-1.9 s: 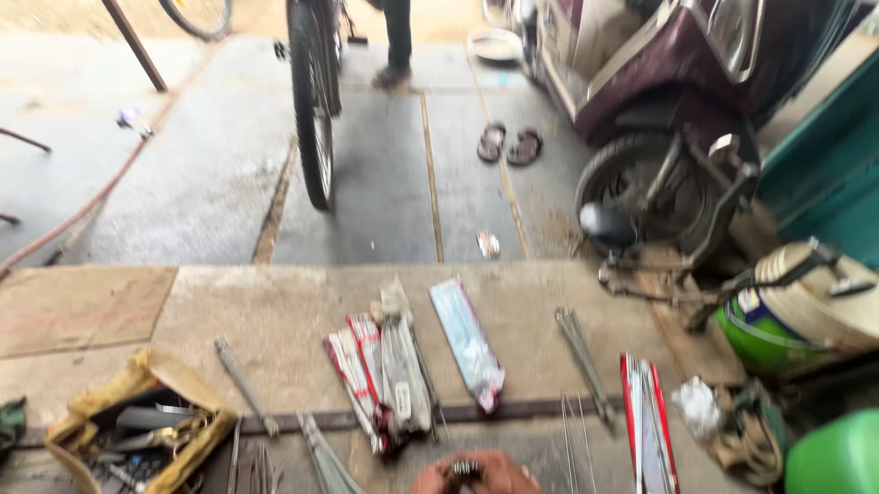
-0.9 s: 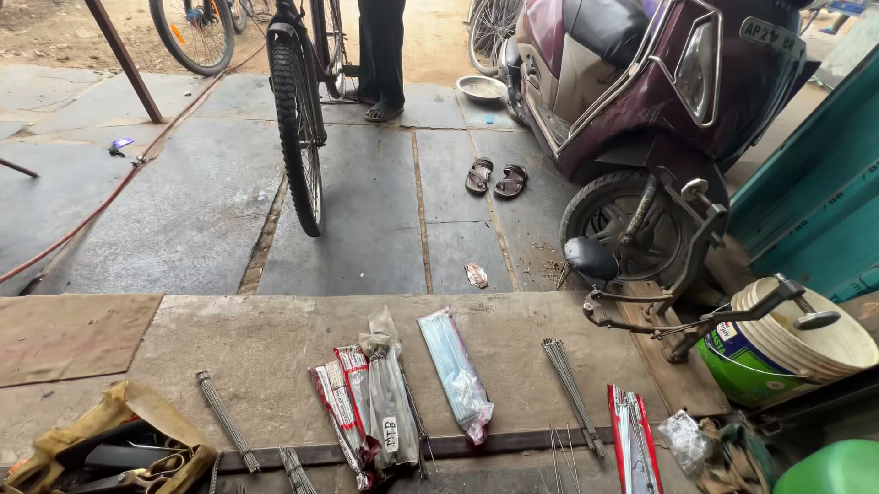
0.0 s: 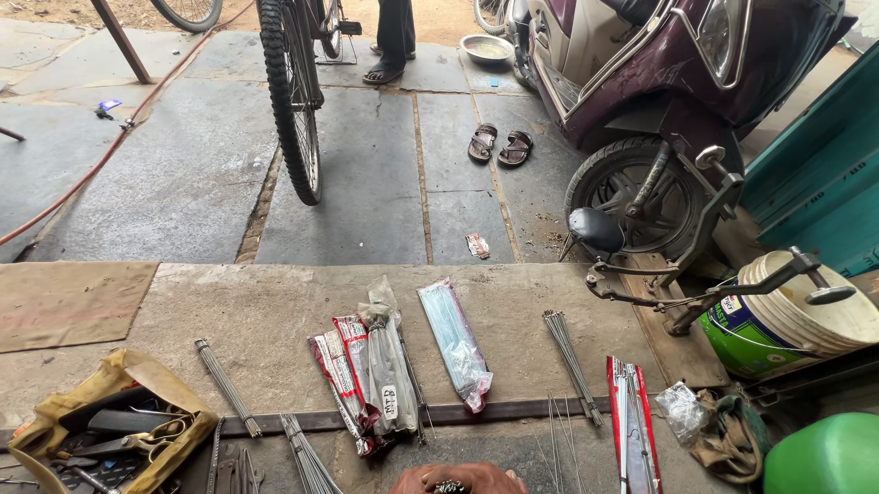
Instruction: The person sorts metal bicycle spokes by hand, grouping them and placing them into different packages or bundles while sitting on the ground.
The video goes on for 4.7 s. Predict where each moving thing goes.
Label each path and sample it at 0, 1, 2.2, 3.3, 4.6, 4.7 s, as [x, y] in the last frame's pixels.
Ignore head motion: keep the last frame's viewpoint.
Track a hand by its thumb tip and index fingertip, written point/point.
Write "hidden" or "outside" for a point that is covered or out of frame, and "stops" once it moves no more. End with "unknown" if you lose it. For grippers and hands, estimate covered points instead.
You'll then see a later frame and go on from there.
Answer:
large bunch of steel spokes: [446, 487] [452, 480] [455, 463] outside [475, 492] [474, 485]
left hand: [446, 473]/[449, 467] [439, 477]/[446, 474] [439, 467]/[442, 464] outside outside outside
right hand: outside/[432, 484] [444, 481]/[431, 468] [450, 458]/[434, 446] [509, 435]/[492, 451] [608, 437]/[617, 440] [615, 447]/[628, 450]

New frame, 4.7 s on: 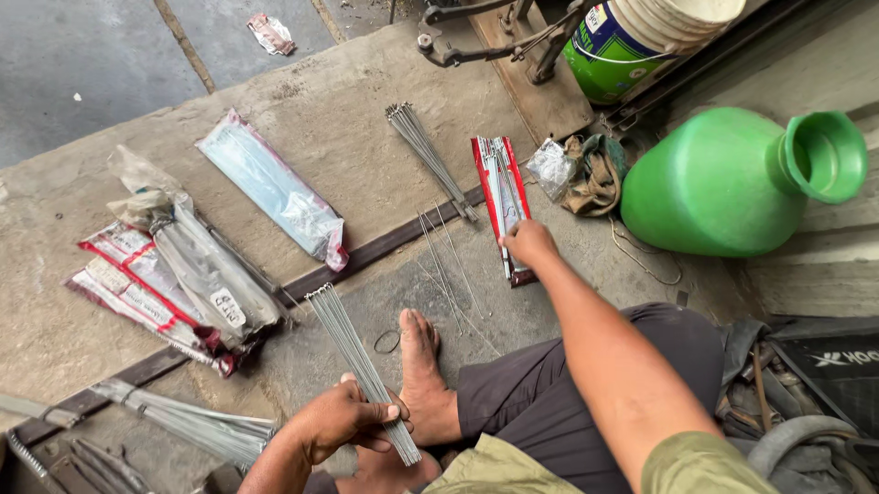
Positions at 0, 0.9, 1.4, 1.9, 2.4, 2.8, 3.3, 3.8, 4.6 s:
large bunch of steel spokes: [364, 373] [300, 345] [313, 356] [345, 359] [351, 365] [356, 363] [351, 363] [330, 349] [339, 344]
small bunch of steel spokes: [503, 203] [414, 268] [360, 331] [337, 366] [346, 373] [349, 377] [347, 375] [360, 334] [343, 354]
left hand: [396, 408]/[400, 420] [339, 372]/[343, 364] [334, 355]/[337, 347] [329, 366]/[340, 344] [333, 363]/[338, 358] [338, 364]/[339, 363] [335, 365]/[336, 364] [335, 352]/[339, 343] [372, 379]/[371, 387]
right hand: [498, 240]/[510, 237] [389, 279]/[391, 273] [360, 337]/[361, 324] [351, 359]/[325, 335] [351, 371]/[313, 346] [354, 370]/[307, 348] [364, 372]/[308, 348] [352, 339]/[348, 328] [355, 361]/[370, 360]

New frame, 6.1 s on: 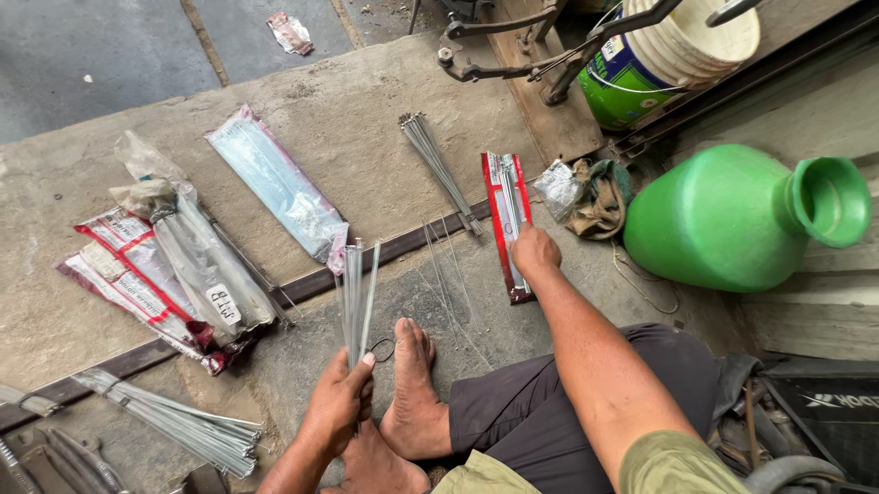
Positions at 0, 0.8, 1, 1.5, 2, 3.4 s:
large bunch of steel spokes: [354, 322] [364, 347] [366, 345] [458, 262] [515, 217] [519, 235]
left hand: [371, 356]/[370, 364] [368, 352]/[376, 333] [372, 350]/[379, 337] [451, 354]/[462, 363] [454, 387]/[456, 381] [447, 384]/[450, 373]
right hand: [509, 240]/[524, 233] [361, 359]/[357, 334] [365, 346]/[363, 331] [452, 268]/[452, 268] [517, 242]/[520, 243] [449, 269]/[465, 257]

